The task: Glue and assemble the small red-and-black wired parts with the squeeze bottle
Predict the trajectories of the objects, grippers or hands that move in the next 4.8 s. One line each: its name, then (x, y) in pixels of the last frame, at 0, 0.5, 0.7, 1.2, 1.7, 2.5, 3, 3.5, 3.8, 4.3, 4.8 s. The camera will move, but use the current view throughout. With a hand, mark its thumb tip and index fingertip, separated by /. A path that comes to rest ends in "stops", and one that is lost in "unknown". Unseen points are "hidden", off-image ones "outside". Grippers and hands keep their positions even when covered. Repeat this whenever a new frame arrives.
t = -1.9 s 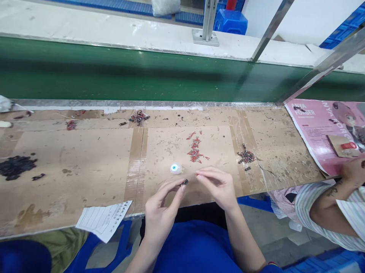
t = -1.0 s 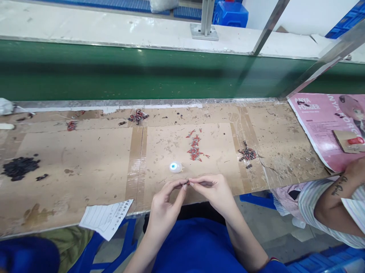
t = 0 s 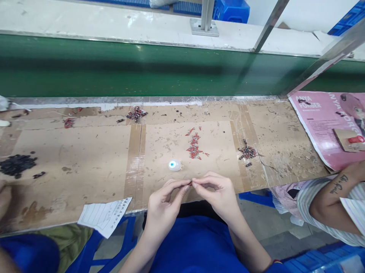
clear glue squeeze bottle with blue tip: (175, 165) (175, 165) (175, 165) (175, 165) (175, 165) (175, 165) (175, 165) (176, 165) (191, 166) (207, 168) (202, 168)
small black plastic part: (190, 184) (188, 184) (191, 184) (189, 184) (193, 184) (210, 170) (240, 152) (240, 153) (240, 153) (240, 153) hidden
small black plastic part: hidden hidden hidden hidden hidden hidden hidden (98, 164) (164, 173) (182, 175) (183, 175)
tiny red patterned piece: (192, 182) (190, 183) (193, 183) (191, 183) (194, 183) (211, 169) (241, 152) (241, 153) (241, 153) (241, 153) hidden
left hand: (188, 187)/(190, 185) (188, 187)/(189, 184) (190, 186)/(191, 184) (189, 187)/(191, 183) (190, 187)/(188, 177) (157, 179)/(152, 173) (58, 167)/(59, 165) (98, 166)/(99, 165) (162, 176)/(163, 174) (179, 177)/(181, 173) (179, 178)/(178, 171)
right hand: (194, 184)/(189, 184) (193, 185)/(187, 184) (193, 184)/(191, 182) (193, 186)/(190, 185) (195, 185)/(194, 177) (212, 174)/(215, 166) (239, 151)/(243, 145) (171, 172)/(174, 162) (184, 177)/(190, 168) (207, 166)/(204, 168) (199, 167)/(199, 172)

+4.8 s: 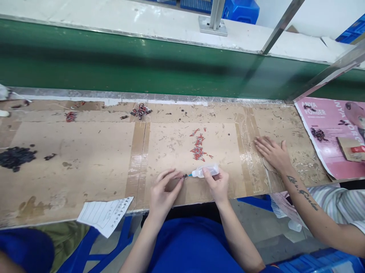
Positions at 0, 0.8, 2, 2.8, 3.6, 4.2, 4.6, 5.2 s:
clear glue squeeze bottle with blue tip: (206, 171) (206, 170) (208, 170) (214, 168) (180, 176) stops
small black plastic part: (185, 176) (184, 176) (185, 176) (180, 175) (164, 184) (179, 185) (184, 188) (185, 190)
tiny red patterned piece: hidden hidden hidden hidden (206, 153) (191, 186) (188, 187) (188, 189)
left hand: (181, 179)/(180, 172) (181, 179)/(181, 173) (181, 179)/(180, 173) (176, 179)/(175, 174) (164, 185)/(153, 179) (175, 190)/(170, 182) (180, 193)/(177, 184) (185, 190)/(179, 180)
right hand: (202, 169)/(202, 174) (203, 167)/(202, 173) (205, 168)/(204, 173) (209, 170)/(212, 166) (211, 153)/(211, 156) (194, 185)/(191, 181) (191, 185)/(187, 185) (189, 189)/(185, 188)

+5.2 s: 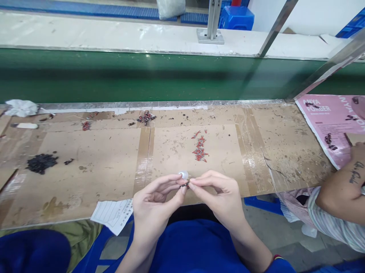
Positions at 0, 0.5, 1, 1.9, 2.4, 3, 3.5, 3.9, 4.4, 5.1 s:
clear glue squeeze bottle with blue tip: (184, 175) (184, 175) (184, 175) (188, 172) (214, 167) (203, 166) (200, 166) stops
small black plastic part: (185, 185) (189, 193) (244, 150) (258, 157) stops
small black plastic part: (68, 162) (68, 162) (68, 162) (134, 159) (182, 175) stops
tiny red patterned piece: (188, 184) (192, 192) (246, 150) (258, 157) stops
left hand: (186, 187)/(180, 178) (188, 192)/(177, 187) (112, 170)/(98, 160) (132, 161)/(132, 162) (181, 176)/(182, 173) stops
right hand: (190, 186)/(186, 185) (191, 196)/(192, 188) (247, 153)/(247, 151) (182, 179)/(182, 170) (216, 168)/(216, 165) (200, 166)/(201, 168) stops

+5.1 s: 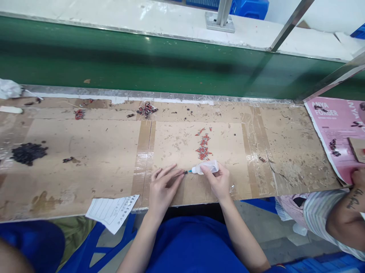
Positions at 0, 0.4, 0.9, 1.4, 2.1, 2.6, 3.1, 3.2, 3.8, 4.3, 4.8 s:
clear glue squeeze bottle with blue tip: (206, 167) (222, 165) (202, 180) stops
small black plastic part: (185, 172) (184, 173) (168, 171) (174, 172) (187, 184) (194, 191) (193, 194) (195, 191) (193, 192) (196, 188) (200, 195)
tiny red patterned piece: hidden hidden hidden (208, 158) (202, 182) (196, 190) (195, 192) (197, 191) (196, 191) (199, 188) (203, 196)
left hand: (182, 175)/(183, 172) (181, 175)/(182, 173) (168, 173)/(163, 168) (174, 176)/(170, 170) (185, 188)/(188, 181) (190, 196)/(194, 185) (192, 193)/(196, 189) (192, 192)/(196, 188) (190, 194)/(195, 190) (190, 187)/(191, 181) (188, 194)/(198, 198)
right hand: (201, 166)/(202, 168) (216, 165)/(219, 163) (197, 189)/(203, 170) (205, 159)/(205, 162) (208, 178)/(199, 178) (211, 189)/(192, 186) (209, 195)/(188, 193) (204, 189)/(194, 187) (199, 192)/(197, 184) (198, 193)/(200, 178) (197, 200)/(202, 183)

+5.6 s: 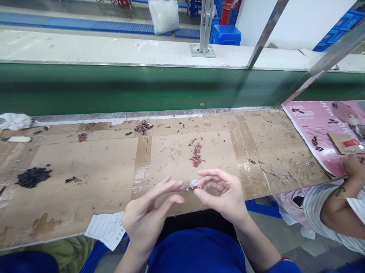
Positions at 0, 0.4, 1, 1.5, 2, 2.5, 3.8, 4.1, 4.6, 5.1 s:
clear glue squeeze bottle with blue tip: (194, 183) (194, 183) (194, 181) (214, 179) (208, 173) (203, 174) (205, 173) (204, 174) (206, 173) (218, 154)
small black plastic part: (190, 189) (253, 159) (261, 159) stops
small black plastic part: (70, 180) (70, 180) (96, 172) (187, 182) (185, 181) stops
tiny red patterned piece: (194, 187) (254, 159) (261, 159) stops
left hand: (178, 191)/(175, 184) (95, 178)/(93, 171) (88, 169)/(94, 170) (183, 187)/(185, 184) (183, 185)/(184, 182) (183, 185)/(182, 182) stops
right hand: (191, 192)/(193, 175) (252, 155)/(254, 153) (193, 188)/(194, 180) (216, 183)/(210, 176) (207, 173)/(206, 173) (199, 175)/(200, 179) (202, 173)/(202, 178) (200, 175)/(201, 179) (202, 173)/(203, 178) (213, 158)/(227, 155)

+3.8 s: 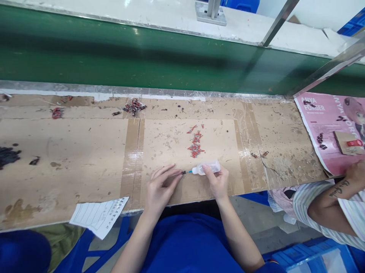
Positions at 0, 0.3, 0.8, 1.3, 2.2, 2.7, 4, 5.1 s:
clear glue squeeze bottle with blue tip: (207, 168) (205, 168) (207, 167) (222, 147) (220, 139) stops
small black plastic part: (183, 172) (183, 172) (184, 173) (181, 173) (171, 170) (169, 171) (177, 173) (179, 179)
tiny red patterned piece: hidden hidden hidden hidden hidden hidden (185, 166) (184, 176)
pile of tiny red pieces: (196, 145) (196, 145) (196, 145) (196, 145) (196, 145) (196, 143) (191, 150) (191, 150)
left hand: (180, 175)/(180, 172) (180, 175)/(180, 173) (180, 175)/(180, 173) (178, 176)/(178, 173) (172, 174)/(168, 169) (169, 174)/(166, 169) (179, 177)/(176, 172) (183, 180)/(176, 176)
right hand: (202, 165)/(202, 170) (200, 166)/(200, 170) (202, 164)/(202, 169) (215, 149)/(231, 148) (215, 136)/(235, 119) (191, 163)/(183, 148) (187, 168)/(186, 166) (183, 181)/(185, 176)

